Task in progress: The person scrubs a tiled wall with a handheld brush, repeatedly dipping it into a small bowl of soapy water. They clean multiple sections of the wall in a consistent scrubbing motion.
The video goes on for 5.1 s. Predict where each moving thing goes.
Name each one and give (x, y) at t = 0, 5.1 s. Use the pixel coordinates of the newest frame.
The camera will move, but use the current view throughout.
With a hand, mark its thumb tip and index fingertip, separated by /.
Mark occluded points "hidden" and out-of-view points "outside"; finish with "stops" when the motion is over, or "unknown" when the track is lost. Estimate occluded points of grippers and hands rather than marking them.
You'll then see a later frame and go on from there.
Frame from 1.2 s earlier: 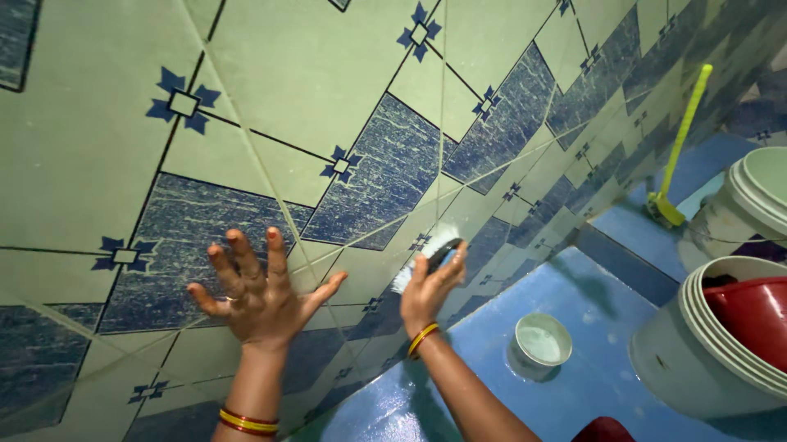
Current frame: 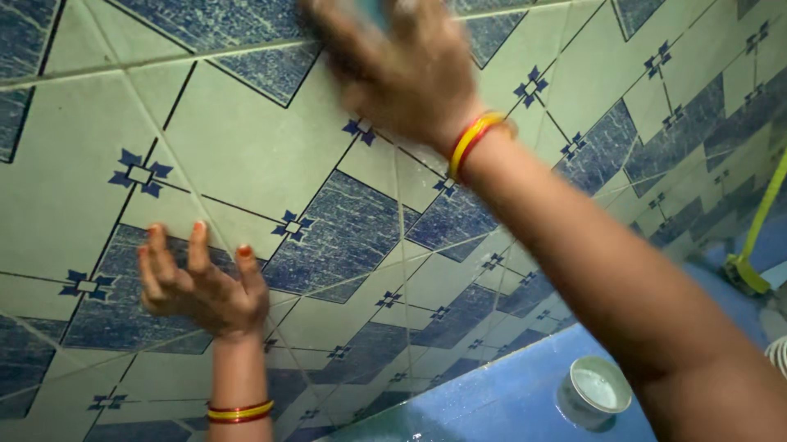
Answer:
left hand: (242, 242)/(201, 222) (394, 213)/(347, 159)

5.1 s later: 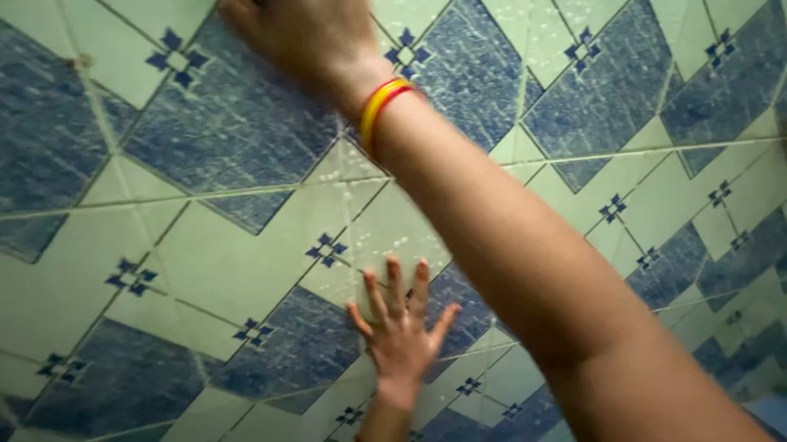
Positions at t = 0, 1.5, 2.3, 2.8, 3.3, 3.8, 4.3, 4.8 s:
blue and black scrub brush with white bristles: hidden hidden hidden (63, 128) (442, 88) (670, 64) (614, 222) (608, 375)
left hand: (456, 308)/(423, 261) (385, 263)/(347, 219) (377, 293)/(349, 258) (396, 314)/(378, 277) (387, 320)/(356, 280) (406, 316)/(363, 278) (405, 313)/(368, 278) (462, 391)/(456, 352)

